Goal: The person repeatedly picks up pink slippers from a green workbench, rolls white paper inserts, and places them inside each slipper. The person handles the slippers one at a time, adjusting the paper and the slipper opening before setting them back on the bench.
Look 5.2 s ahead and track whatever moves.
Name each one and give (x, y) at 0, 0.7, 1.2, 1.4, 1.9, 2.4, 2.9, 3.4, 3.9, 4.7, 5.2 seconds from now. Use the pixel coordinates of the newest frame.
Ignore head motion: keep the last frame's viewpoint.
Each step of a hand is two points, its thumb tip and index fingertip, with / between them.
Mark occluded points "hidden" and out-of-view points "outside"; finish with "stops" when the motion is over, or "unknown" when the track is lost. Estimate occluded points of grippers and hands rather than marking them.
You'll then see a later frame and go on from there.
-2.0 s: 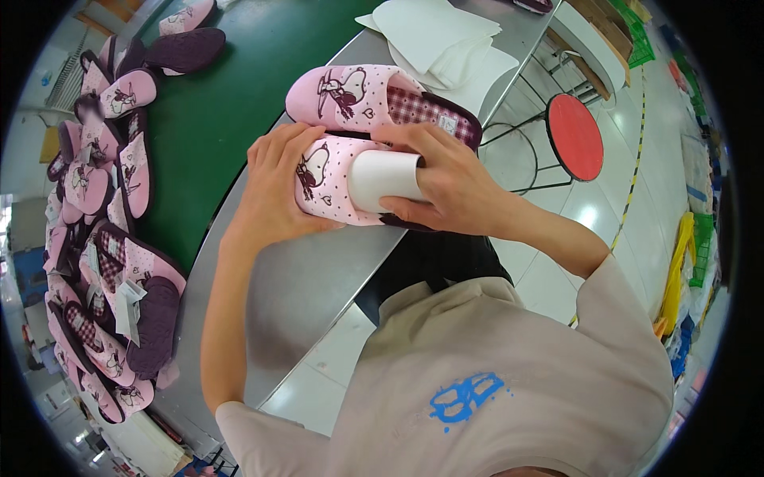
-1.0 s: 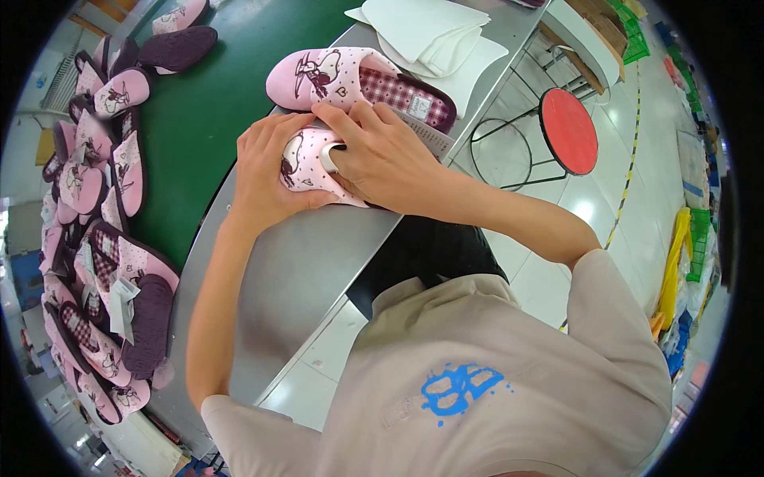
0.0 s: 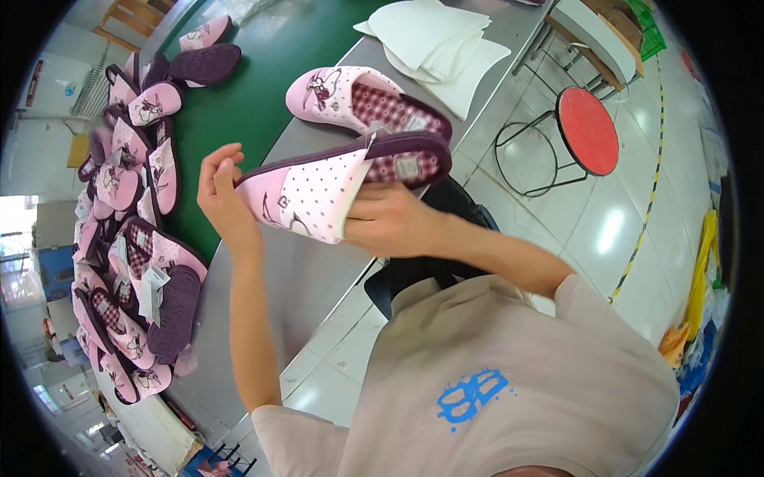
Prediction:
pink cartoon slipper with plaid insole: (340, 188) (359, 217) (347, 204) (330, 199) (334, 181) (342, 220) (343, 222) (340, 224) (326, 223) stops
white paper insert: hidden hidden hidden hidden (426, 27) (407, 34) (408, 54) (430, 48) (408, 92) (405, 280) (332, 275)
left hand: (225, 161)/(238, 150) (325, 266)/(319, 208) (304, 236)/(307, 195) (278, 219)/(283, 190) (298, 153)/(305, 138) (323, 212)/(338, 196) (320, 208)/(317, 188) (320, 244)/(298, 212) (323, 276)/(264, 220) (396, 357)/(329, 190) (281, 283)/(240, 234)
right hand: (346, 235)/(333, 227) (332, 277)/(321, 270) (328, 260)/(315, 246) (364, 238)/(345, 225) (331, 220)/(313, 199) (385, 55)/(400, 17) (397, 90)/(407, 64) (443, 48)/(439, 46) (499, 130)/(488, 97) (454, 229)/(424, 229) (469, 232)/(448, 234)

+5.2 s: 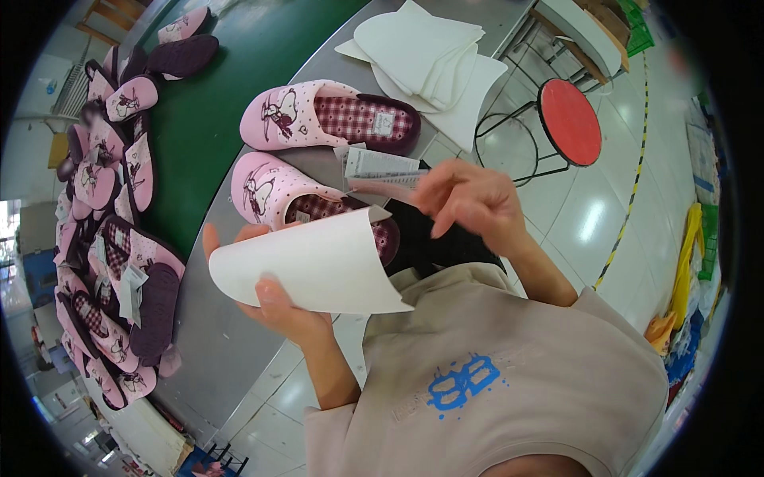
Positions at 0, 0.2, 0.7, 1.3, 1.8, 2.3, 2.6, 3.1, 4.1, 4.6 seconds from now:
white paper insert: (310, 267) (366, 261) (404, 218) (417, 291) (380, 259) (415, 203) (431, 178) (419, 195) (418, 204) (426, 200)
left hand: (258, 277)/(216, 228) (339, 268)/(270, 201) (356, 264)/(276, 205) (375, 285)/(327, 198) (384, 304)/(283, 216) (331, 249)/(260, 178) (326, 228)/(259, 164) unknown
right hand: (451, 221)/(429, 223) (410, 282)/(379, 234) (426, 244)/(424, 188) (447, 293)/(440, 284) (483, 225)/(458, 197) (457, 220)/(433, 176) (465, 201)/(448, 163) (456, 212)/(440, 173) (450, 221)/(434, 181) (456, 217)/(441, 179)

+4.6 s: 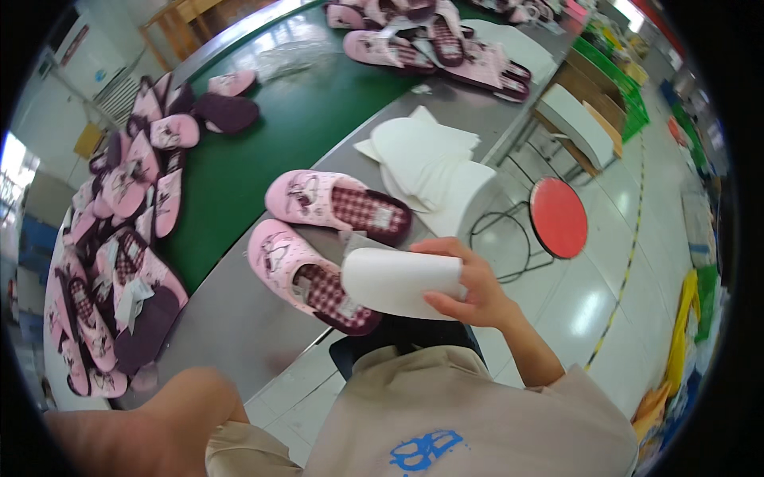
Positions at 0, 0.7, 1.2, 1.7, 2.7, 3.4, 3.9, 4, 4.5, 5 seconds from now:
white paper insert: (402, 283) (400, 220) (380, 208) (359, 204) hidden hidden hidden hidden hidden hidden
right hand: (429, 300)/(419, 268) (422, 240)/(420, 211) (395, 219)/(400, 202) (358, 219)/(366, 205) (312, 240)/(326, 235) (317, 232)/(310, 214) (306, 237)/(298, 214) (305, 234)/(299, 213) (389, 216)/(368, 203) (698, 160)/(578, 0)

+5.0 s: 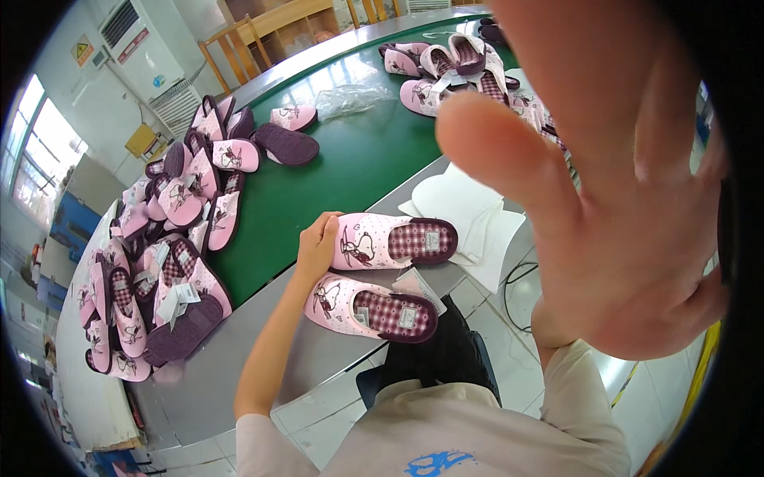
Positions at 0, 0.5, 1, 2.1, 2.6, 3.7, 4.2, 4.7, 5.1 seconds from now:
pink cartoon slipper with plaid insole: (370, 310) (370, 310) (370, 310) (370, 310) (370, 310) (370, 310) (367, 311) (417, 64) (419, 87)
pink cartoon slipper with plaid insole: (392, 241) (393, 242) (392, 242) (392, 243) (391, 243) (386, 240) (373, 251) (425, 26) (426, 49)
left hand: (332, 219)/(338, 218) (337, 223)/(342, 221) (336, 219)/(342, 219) (336, 222)/(344, 223) (337, 222)/(344, 222) (344, 225)/(343, 212) (342, 228)/(345, 217) (221, 293)/(216, 276) (203, 296)/(183, 281)

